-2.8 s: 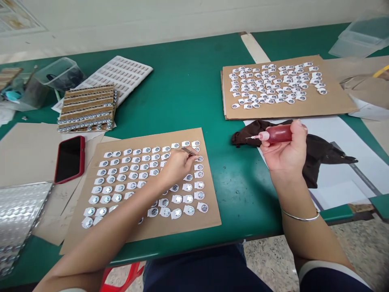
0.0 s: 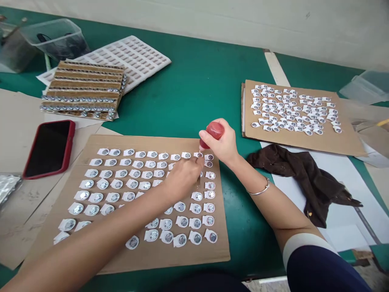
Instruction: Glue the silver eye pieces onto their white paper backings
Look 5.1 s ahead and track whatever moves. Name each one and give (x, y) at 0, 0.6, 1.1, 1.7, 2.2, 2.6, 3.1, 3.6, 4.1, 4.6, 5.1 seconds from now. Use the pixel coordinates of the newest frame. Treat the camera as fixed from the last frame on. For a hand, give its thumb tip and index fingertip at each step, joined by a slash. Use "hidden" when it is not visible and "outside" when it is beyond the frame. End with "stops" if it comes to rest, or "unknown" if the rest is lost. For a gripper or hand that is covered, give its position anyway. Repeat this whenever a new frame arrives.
red squeeze glue bottle: (212, 133) (206, 138) (206, 138) (207, 137) (209, 135) (209, 136) (208, 138) (221, 150) (225, 154) (223, 154) (222, 155)
metal tweezers: (197, 161) (197, 165) (197, 165) (197, 165) (196, 165) (196, 172) (187, 158) (188, 152) (187, 149) stops
left hand: (190, 172)/(198, 169) (195, 174)/(201, 175) (195, 173)/(200, 176) (195, 173)/(199, 176) (192, 174)/(199, 175) (193, 170)/(197, 170) (192, 159)/(194, 162) (197, 156)/(195, 157) stops
right hand: (199, 133)/(209, 130) (193, 141)/(203, 135) (194, 140)/(203, 134) (194, 139)/(204, 134) (196, 137)/(206, 132) (196, 137)/(206, 132) (195, 140)/(205, 134) (206, 152)/(216, 144) (211, 152)/(221, 148) (209, 153)/(219, 148) (208, 155)/(217, 148)

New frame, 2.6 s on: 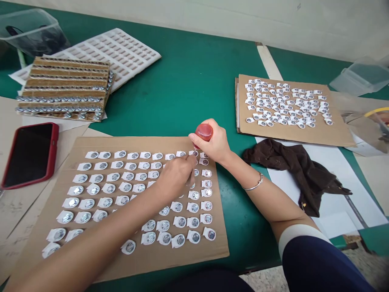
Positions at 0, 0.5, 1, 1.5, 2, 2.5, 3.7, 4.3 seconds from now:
red squeeze glue bottle: (203, 134) (202, 136) (216, 148) (220, 152) (218, 152) (217, 152) stops
metal tweezers: (191, 171) (182, 158) (183, 152) (181, 148) stops
left hand: (189, 169)/(192, 169) (187, 158)/(189, 162) (191, 155)/(190, 156) stops
right hand: (189, 136)/(200, 129) (189, 139)/(199, 131) (201, 150)/(210, 142) (206, 150)/(215, 146) (204, 151)/(213, 145) (203, 153)/(212, 146) stops

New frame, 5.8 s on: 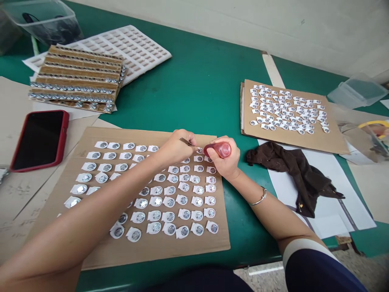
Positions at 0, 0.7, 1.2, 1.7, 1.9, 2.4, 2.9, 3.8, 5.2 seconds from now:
red squeeze glue bottle: (221, 150) (238, 141) (246, 136) (247, 134) (250, 135) (249, 136) (246, 137) (218, 149) (218, 147)
metal tweezers: (187, 143) (185, 147) (189, 145) (194, 143) (195, 146) (189, 160) (192, 160) (201, 168) (202, 166)
left hand: (197, 149)/(195, 149) (198, 150)/(196, 151) (200, 150)/(196, 150) (201, 150)/(199, 152) (201, 150)/(200, 152) (200, 163)/(197, 165) (199, 163)/(197, 165) (202, 177)/(204, 178) (201, 177)/(204, 178)
right hand: (207, 151)/(216, 143) (234, 136)/(238, 134) (248, 131)/(250, 127) (247, 129)/(250, 127) (252, 129)/(253, 126) (250, 130)/(252, 127) (247, 131)/(250, 127) (204, 151)/(213, 143) (205, 148)/(215, 140)

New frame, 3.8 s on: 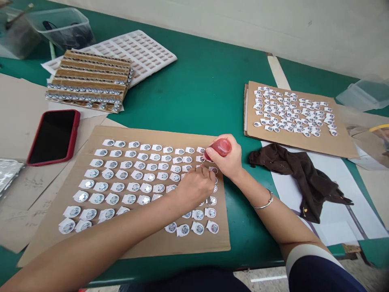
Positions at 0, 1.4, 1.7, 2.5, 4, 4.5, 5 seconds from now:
red squeeze glue bottle: (219, 148) (220, 147) (221, 148) (221, 151) (229, 158) stops
metal tweezers: (202, 167) (204, 166) (204, 165) (198, 170) (192, 156) stops
left hand: (203, 176)/(206, 178) (203, 176)/(205, 178) (201, 176)/(204, 179) (197, 170)/(200, 173) (202, 160)/(198, 163) stops
right hand: (206, 150)/(216, 143) (207, 148)/(218, 140) (207, 148)/(218, 140) (208, 153)/(218, 144) (216, 157)/(226, 151) stops

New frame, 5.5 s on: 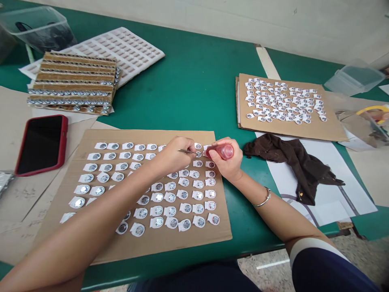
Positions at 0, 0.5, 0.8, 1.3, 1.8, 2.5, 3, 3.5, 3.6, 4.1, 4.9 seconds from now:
red squeeze glue bottle: (223, 151) (223, 152) (223, 153) (223, 153) (222, 153) (220, 154) (219, 155) (218, 154) (218, 154) (233, 130) (229, 126)
metal tweezers: (187, 152) (187, 151) (187, 151) (187, 152) (187, 151) (187, 151) (187, 150) (186, 151) (186, 151) (179, 165) (185, 167)
left hand: (197, 154)/(194, 157) (196, 155)/(194, 157) (196, 155)/(194, 157) (196, 154)/(194, 157) (196, 155)/(194, 157) (194, 155)/(193, 156) (194, 156)/(194, 156) (194, 155)/(193, 156) (194, 155)/(193, 156) (195, 166)/(193, 167) (197, 167)/(196, 169)
right hand: (209, 153)/(218, 145) (210, 154)/(218, 146) (209, 154)/(218, 147) (209, 155)/(218, 147) (209, 155)/(217, 147) (207, 155)/(215, 148) (206, 156)/(214, 148) (205, 157)/(214, 148) (205, 157)/(214, 148) (234, 121)/(232, 126) (229, 116)/(227, 126)

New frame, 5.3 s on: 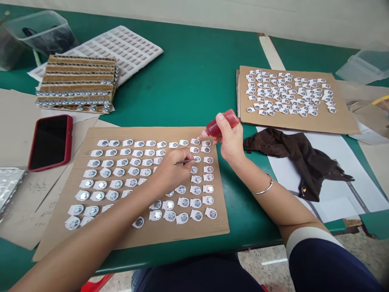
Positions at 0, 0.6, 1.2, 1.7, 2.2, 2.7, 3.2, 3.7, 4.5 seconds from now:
red squeeze glue bottle: (220, 125) (206, 141) (203, 143) (204, 143) (204, 142) (205, 141) (206, 141) (206, 141) (220, 151)
metal tweezers: (184, 162) (196, 168) (196, 169) (196, 169) (196, 169) (195, 168) (195, 169) (198, 168) (186, 148)
left hand: (193, 162)/(192, 166) (194, 179)/(200, 181) (197, 179)/(201, 180) (196, 178)/(201, 180) (196, 179)/(200, 181) (196, 179)/(200, 181) (194, 179)/(199, 181) (190, 179)/(197, 180) (192, 158)/(193, 158)
right hand: (219, 114)/(219, 121) (193, 142)/(201, 140) (189, 147)/(197, 142) (190, 145)/(198, 141) (190, 145)/(198, 142) (191, 144)/(199, 140) (191, 144)/(200, 139) (192, 145)/(201, 140) (206, 155)/(213, 146)

